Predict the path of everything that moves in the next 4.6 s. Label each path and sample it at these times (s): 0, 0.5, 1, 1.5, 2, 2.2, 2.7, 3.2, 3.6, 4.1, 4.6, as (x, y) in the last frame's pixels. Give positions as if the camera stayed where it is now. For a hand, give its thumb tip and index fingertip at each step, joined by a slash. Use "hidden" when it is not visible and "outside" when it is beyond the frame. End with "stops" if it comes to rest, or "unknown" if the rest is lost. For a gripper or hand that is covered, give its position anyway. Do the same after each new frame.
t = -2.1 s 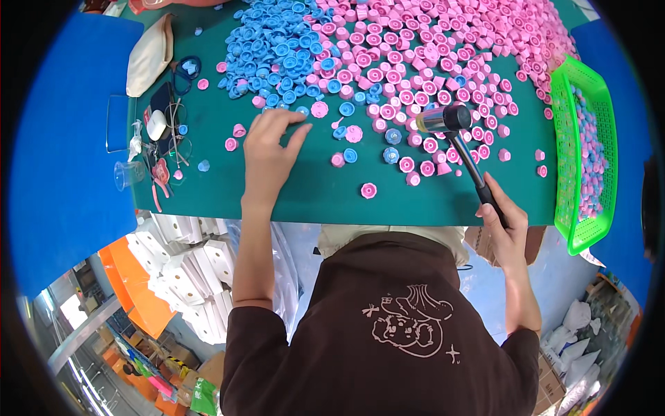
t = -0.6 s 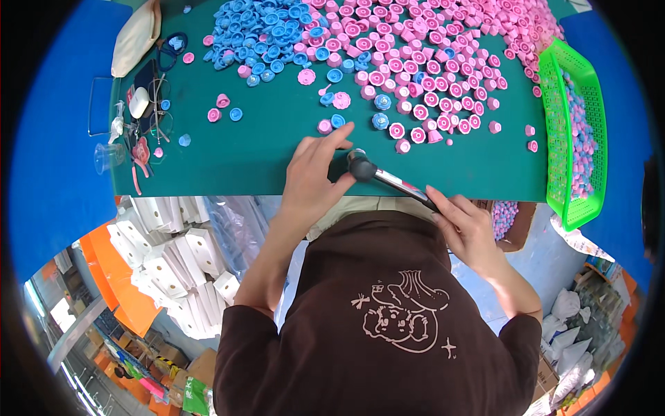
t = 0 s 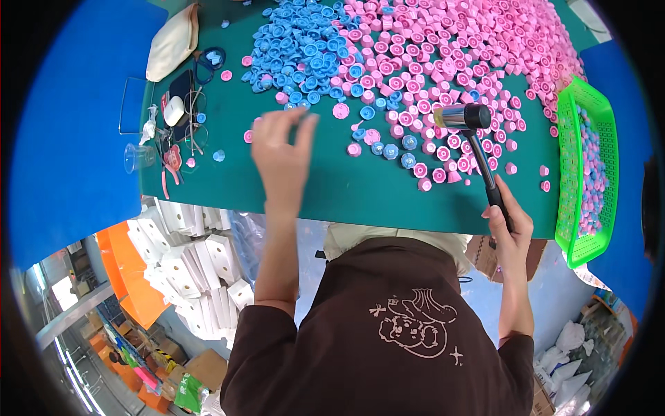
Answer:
black-handled mallet: (479, 154) (478, 174) (464, 195) (485, 168) (484, 169) (486, 176) (487, 195) (501, 153) (491, 157) (492, 159) (493, 150)
blue plastic cap: hidden hidden hidden (302, 102) (420, 145) (440, 151) stops
blue plastic cap: hidden hidden hidden hidden hidden hidden hidden hidden hidden (326, 99) (342, 111)
left hand: (327, 128)/(314, 113) (397, 176)/(400, 160) (407, 178)/(412, 160) (302, 109)/(292, 100) (412, 153)/(416, 135) (434, 160)/(437, 145) (433, 159)/(438, 140) (301, 100)/(294, 94) (325, 108)/(320, 94) (326, 110)/(319, 99) (341, 124)/(335, 108)
right hand: (490, 206)/(496, 173) (489, 221)/(495, 192) (480, 240)/(487, 212) (493, 220)/(500, 190) (494, 217)/(502, 190) (494, 220)/(502, 192) (495, 231)/(506, 204) (507, 206)/(514, 177) (500, 205)/(508, 177) (501, 206)/(506, 178) (502, 199)/(507, 172)

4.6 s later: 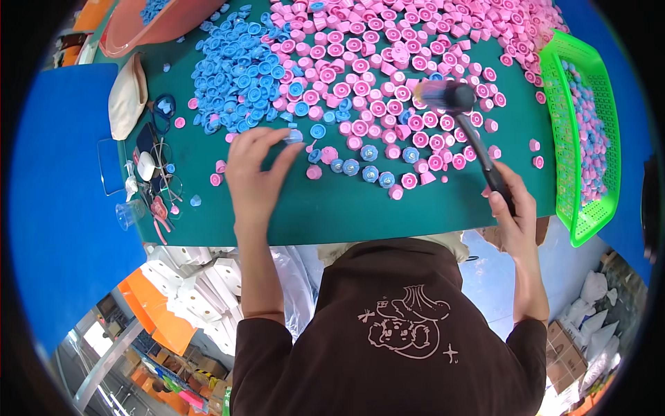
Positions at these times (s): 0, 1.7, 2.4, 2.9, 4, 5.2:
black-handled mallet: (474, 138) (443, 132) (458, 133) (436, 137) (453, 125) (468, 152)
blue plastic cap: (294, 136) (361, 127) stops
blue plastic cap: hidden (267, 149) (379, 110) hidden (380, 107) (380, 107)
blue plastic cap: hidden hidden hidden hidden (285, 155) (421, 124)
left hand: (299, 147)/(288, 133) (268, 154)/(259, 145) (377, 122)/(375, 102) (348, 117)/(341, 94) (289, 166)/(279, 150) (412, 138)/(413, 114)
right hand: (490, 193)/(492, 160) (472, 187)/(473, 151) (482, 188)/(485, 155) (473, 185)/(470, 149) (481, 184)/(484, 147) (489, 203)/(495, 170)

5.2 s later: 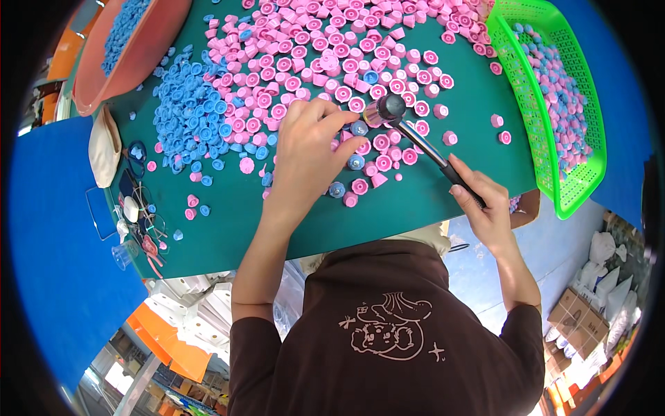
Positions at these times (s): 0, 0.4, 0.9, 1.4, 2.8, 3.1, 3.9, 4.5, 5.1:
black-handled mallet: (422, 142) (405, 141) (443, 102) (511, 110) (508, 176) (500, 194) (497, 191) (477, 144) (470, 124)
blue plastic cap: hidden hidden hidden (207, 170) (485, 176) (480, 172) (474, 173) stops
left hand: (358, 142)/(352, 118) (265, 144)/(252, 130) (232, 166)/(220, 161) (206, 171)/(198, 167) (472, 181)/(477, 170) (468, 175)/(471, 163) (439, 189)/(441, 169) (230, 137)/(220, 131) (239, 188)/(229, 178)
right hand: (454, 191)/(454, 156) (449, 188)/(442, 155) (467, 156)/(466, 124) (509, 169)/(518, 139) (506, 224)/(518, 201) (501, 239)/(514, 218) (501, 238)/(511, 214) (489, 202)/(488, 173) (484, 183)/(486, 152)

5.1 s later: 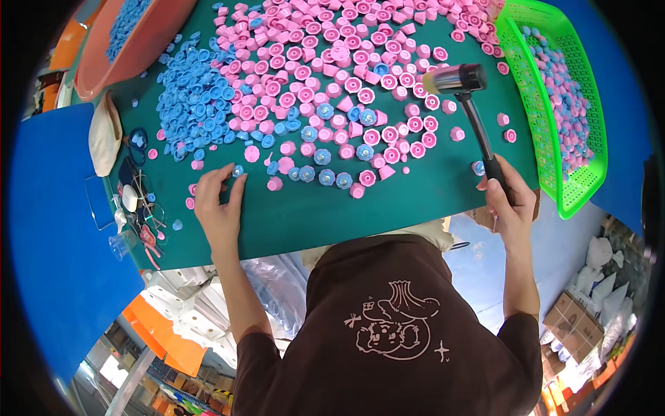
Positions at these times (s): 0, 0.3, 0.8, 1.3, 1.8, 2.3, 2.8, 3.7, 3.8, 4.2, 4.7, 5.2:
black-handled mallet: (475, 121) (448, 128) (441, 120) (404, 123) (424, 98) (412, 100) (417, 98) (399, 106) (398, 105) (375, 104) (349, 94) (368, 76)
blue plastic cap: (238, 171) (293, 140) (367, 97) stops
left hand: (241, 179)/(231, 169) (295, 152)/(284, 134) (362, 108)/(366, 91) (292, 98)/(287, 80) (206, 137)/(195, 124) (231, 184)/(218, 162) (178, 146)/(172, 140) (294, 108)/(281, 95) (295, 108)/(282, 96) (289, 113)/(278, 96) (190, 179)/(181, 173) (207, 171)/(198, 165)
right hand: (488, 179)/(490, 149) (471, 182)/(475, 149) (467, 171)/(469, 139) (460, 169)/(449, 135) (462, 152)/(458, 117) (451, 150)/(446, 117) (457, 147)/(455, 113) (440, 152)/(434, 118) (440, 152)/(434, 117) (424, 145)/(415, 109) (408, 130)/(389, 94) (420, 121)/(406, 85)

